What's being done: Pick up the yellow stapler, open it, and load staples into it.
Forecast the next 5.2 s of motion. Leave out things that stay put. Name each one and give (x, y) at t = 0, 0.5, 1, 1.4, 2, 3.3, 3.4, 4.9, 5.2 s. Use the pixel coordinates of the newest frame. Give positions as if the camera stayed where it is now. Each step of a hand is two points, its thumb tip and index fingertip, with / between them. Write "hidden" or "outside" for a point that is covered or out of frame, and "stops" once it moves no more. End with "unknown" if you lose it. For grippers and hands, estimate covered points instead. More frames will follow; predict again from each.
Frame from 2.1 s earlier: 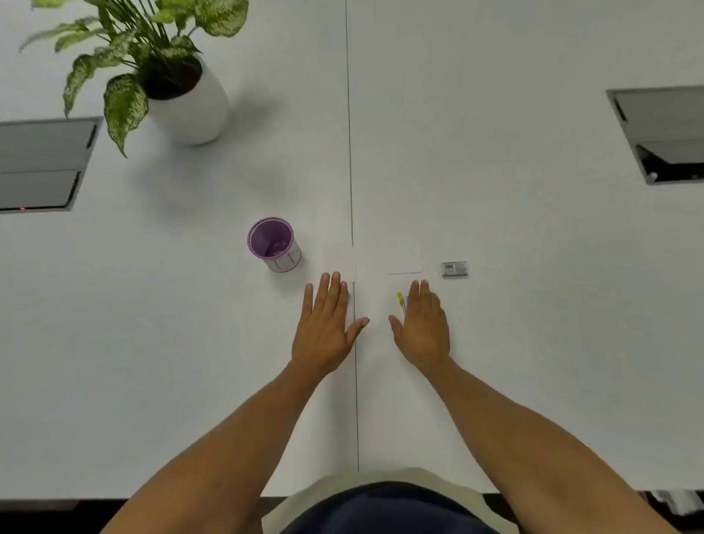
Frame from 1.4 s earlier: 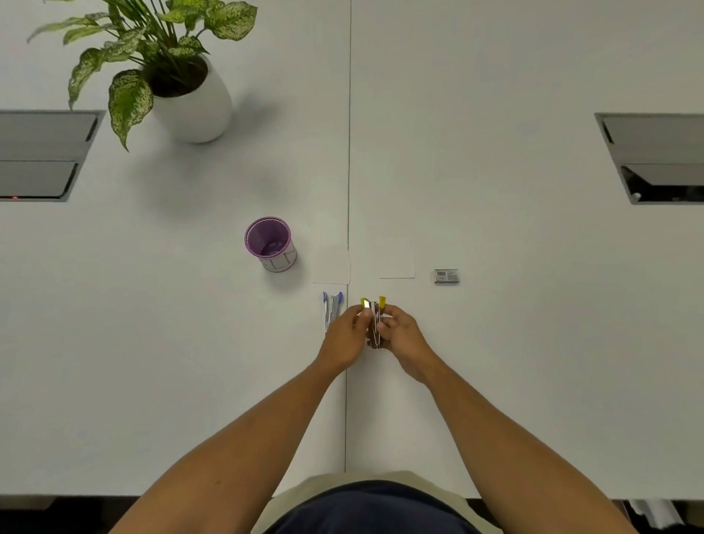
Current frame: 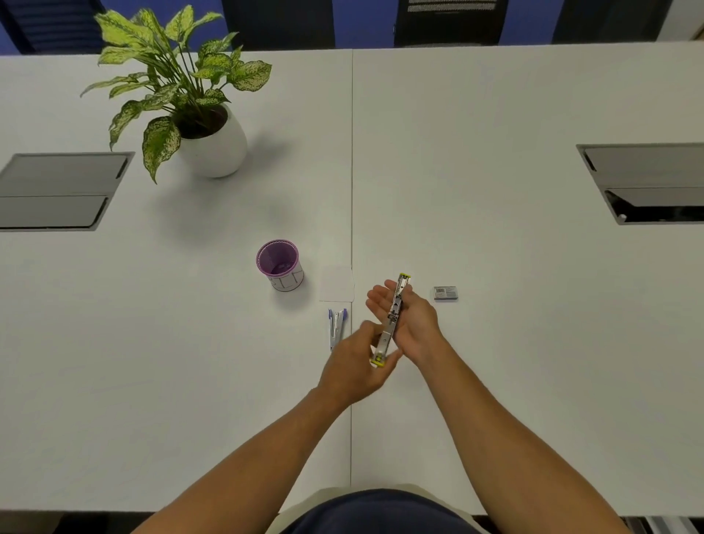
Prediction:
yellow stapler: (392, 319) (391, 330) (389, 337) (389, 340) (392, 343) (398, 352) (397, 351) (394, 344) (394, 345)
small staple box: (445, 293) (445, 293) (445, 293) (445, 293) (445, 293) (445, 293) (445, 293) (446, 305) (437, 309)
left hand: (400, 352)/(383, 334) (380, 322)/(381, 313) (382, 301)/(387, 287) (384, 295)/(385, 288) (388, 316)/(389, 314) (396, 357)/(404, 341) (394, 354)/(402, 342) (399, 341)/(395, 334) (407, 317)/(388, 310)
right hand: (402, 287)/(381, 288) (394, 289)/(372, 294) (390, 295)/(371, 298) (389, 297)/(370, 302) (394, 301)/(376, 305) (402, 328)/(390, 322) (401, 331)/(393, 324) (449, 313)/(452, 302) (435, 318)/(439, 308)

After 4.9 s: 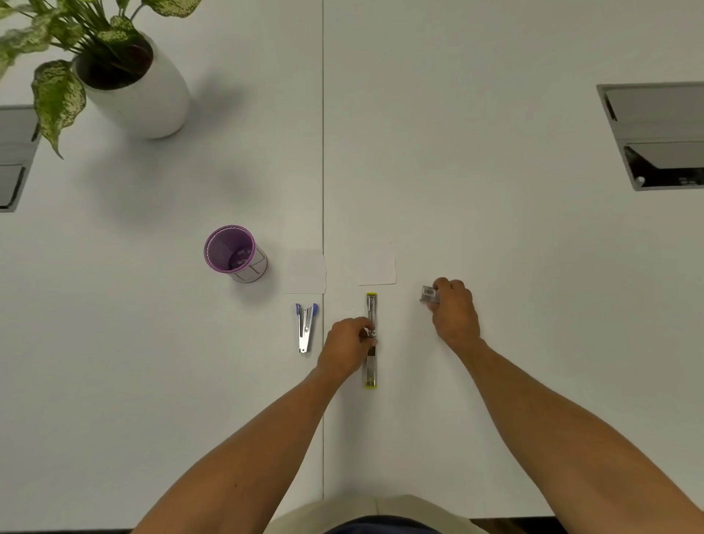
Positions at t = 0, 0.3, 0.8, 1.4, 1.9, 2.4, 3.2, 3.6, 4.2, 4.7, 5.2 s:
small staple box: (431, 294) (420, 304) (383, 325) (374, 346) (376, 356) (376, 353) (377, 348) (378, 350) (375, 351) (375, 351) (411, 356)
strip of staples: hidden hidden hidden hidden hidden hidden hidden hidden hidden (345, 327) (348, 342)
left hand: (376, 340)/(373, 330) (382, 323)/(363, 308) (374, 330)/(372, 305) (371, 349)/(369, 324) (370, 356)/(370, 329) (357, 338)/(360, 322) (357, 331)/(353, 331) (352, 332)/(353, 324) (343, 331)/(343, 328) (332, 323)/(335, 326) (335, 337)/(343, 343)
right hand: (434, 303)/(438, 290) (417, 313)/(422, 301) (382, 329)/(388, 306) (382, 333)/(388, 329) (388, 337)/(385, 338) (375, 340)/(383, 333) (373, 336)/(382, 334) (375, 339)/(382, 336) (372, 340)/(379, 336) (376, 340)/(382, 336) (411, 348)/(415, 345)

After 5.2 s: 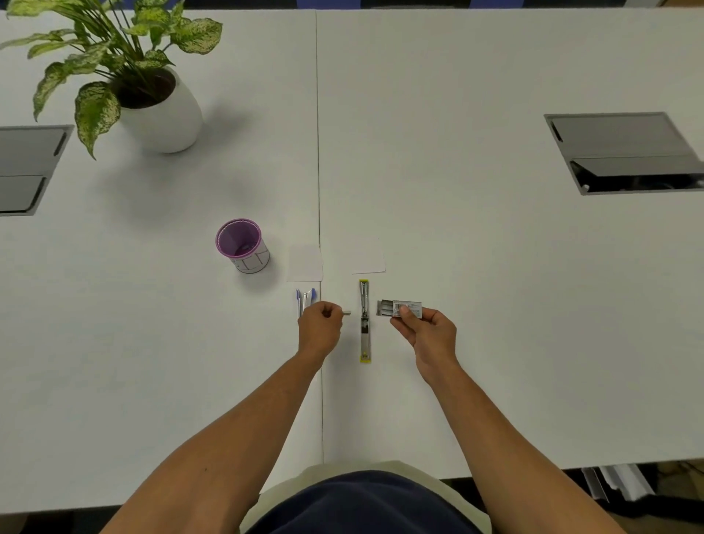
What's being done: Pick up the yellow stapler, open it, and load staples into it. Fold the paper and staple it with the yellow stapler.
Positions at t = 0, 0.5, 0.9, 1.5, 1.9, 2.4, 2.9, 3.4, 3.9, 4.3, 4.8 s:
small staple box: (401, 309) (407, 303) (394, 299) (385, 303) (381, 303) (377, 301) (382, 305) (408, 295) (417, 266) stops
left hand: (335, 310)/(342, 314) (347, 320)/(349, 322) (353, 305)/(353, 301) (370, 309)/(368, 297) (366, 312)/(362, 303) (366, 302)/(365, 298) (369, 293)/(364, 304) (346, 306)/(346, 301) (343, 321)/(348, 302) (346, 315)/(350, 313) (351, 310)/(350, 312)
right hand: (401, 310)/(405, 310) (407, 305)/(411, 305) (392, 300)/(396, 300) (381, 304)/(395, 297) (372, 305)/(383, 288) (373, 302)/(377, 284) (376, 308)/(377, 298) (412, 297)/(409, 291) (422, 268)/(422, 261) (429, 266)/(435, 259) (364, 317)/(370, 303)

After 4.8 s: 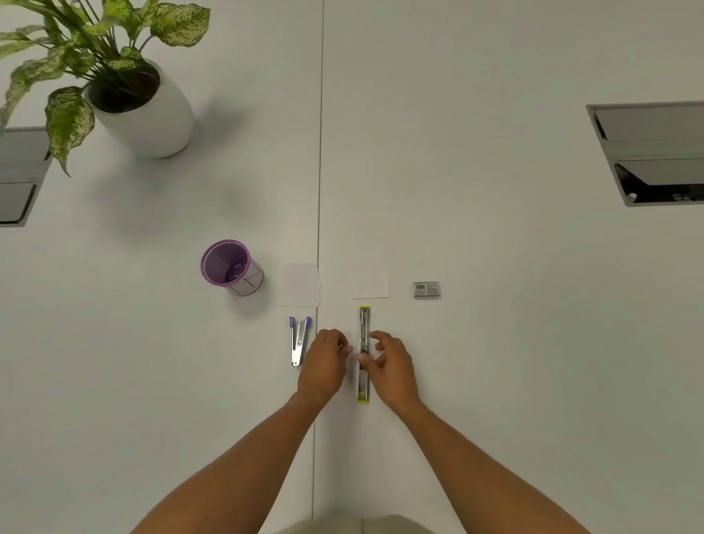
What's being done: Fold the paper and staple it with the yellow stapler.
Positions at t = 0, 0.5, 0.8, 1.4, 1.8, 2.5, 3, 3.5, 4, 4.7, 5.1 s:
strip of staples: (344, 348) (339, 339) (343, 326) hidden hidden hidden hidden hidden hidden hidden hidden
left hand: (347, 344)/(345, 346) (342, 340)/(342, 337) (341, 326)/(343, 323) (352, 322)/(352, 316) (354, 323)/(353, 318) (357, 331)/(361, 325) (352, 324)/(356, 318) (363, 331)/(363, 323) (365, 329)/(353, 304) (350, 325)/(347, 313) (336, 318)/(336, 318)
right hand: (360, 354)/(367, 336) (366, 356)/(359, 352) (363, 355)/(359, 355) (357, 354)/(353, 354) (360, 353)/(356, 352) (364, 351)/(359, 351) (361, 346)/(358, 347) (368, 344)/(364, 344) (369, 344)/(366, 341) (368, 351)/(364, 348) (366, 350)/(361, 351)

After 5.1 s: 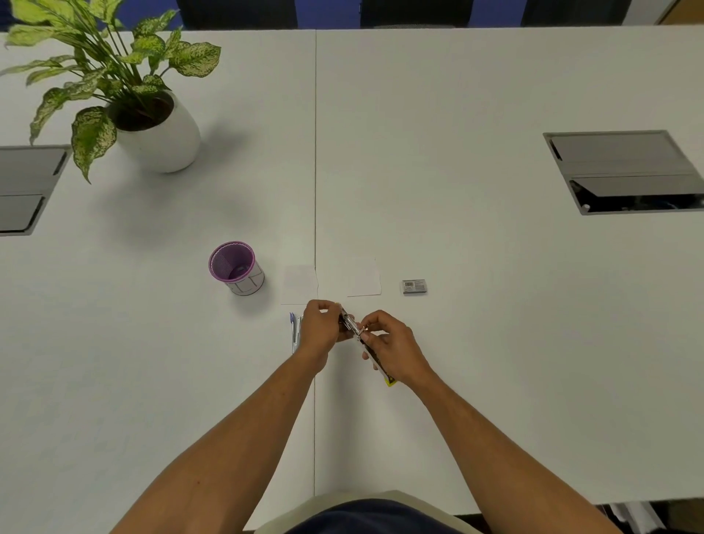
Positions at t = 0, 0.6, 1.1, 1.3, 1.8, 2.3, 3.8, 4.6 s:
left hand: (335, 306)/(336, 307) (340, 299)/(337, 298) (342, 296)/(339, 294) (347, 299)/(344, 298) (348, 301)/(344, 298) (357, 307)/(357, 304) (345, 317)/(340, 306) (358, 288)/(351, 256)
right hand: (364, 331)/(360, 330) (358, 323)/(361, 309) (358, 326)/(353, 327) (358, 324)/(357, 328) (359, 322)/(355, 328) (364, 321)/(364, 318) (364, 331)/(381, 319) (378, 288)/(380, 276)

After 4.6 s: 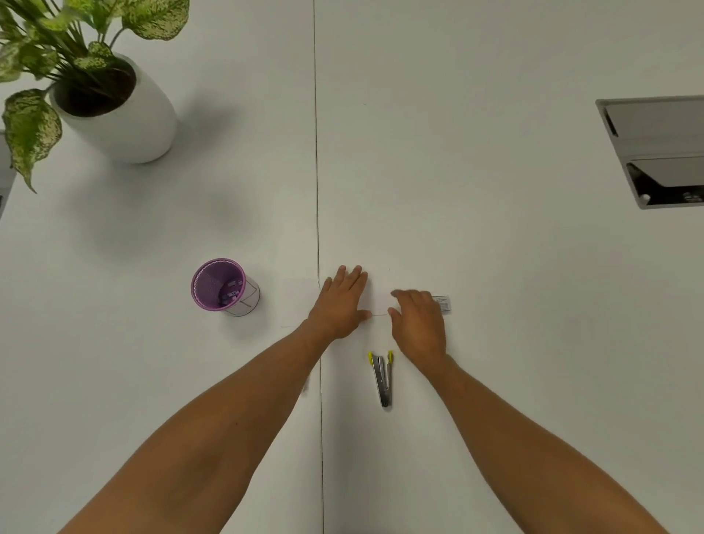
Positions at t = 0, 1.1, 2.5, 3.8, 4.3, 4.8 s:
small white paper square: (378, 296) (370, 325) (369, 379) (367, 385) (369, 386) (367, 400)
left hand: (369, 308)/(360, 269) (370, 312)/(373, 305) (350, 350)/(354, 346) (352, 353)/(358, 347) (351, 353)/(356, 349) (355, 371)/(365, 374)
right hand: (393, 310)/(396, 294) (388, 298)/(374, 304) (385, 347)/(365, 348) (375, 365)/(370, 361) (379, 354)/(377, 362) (376, 366)/(374, 372)

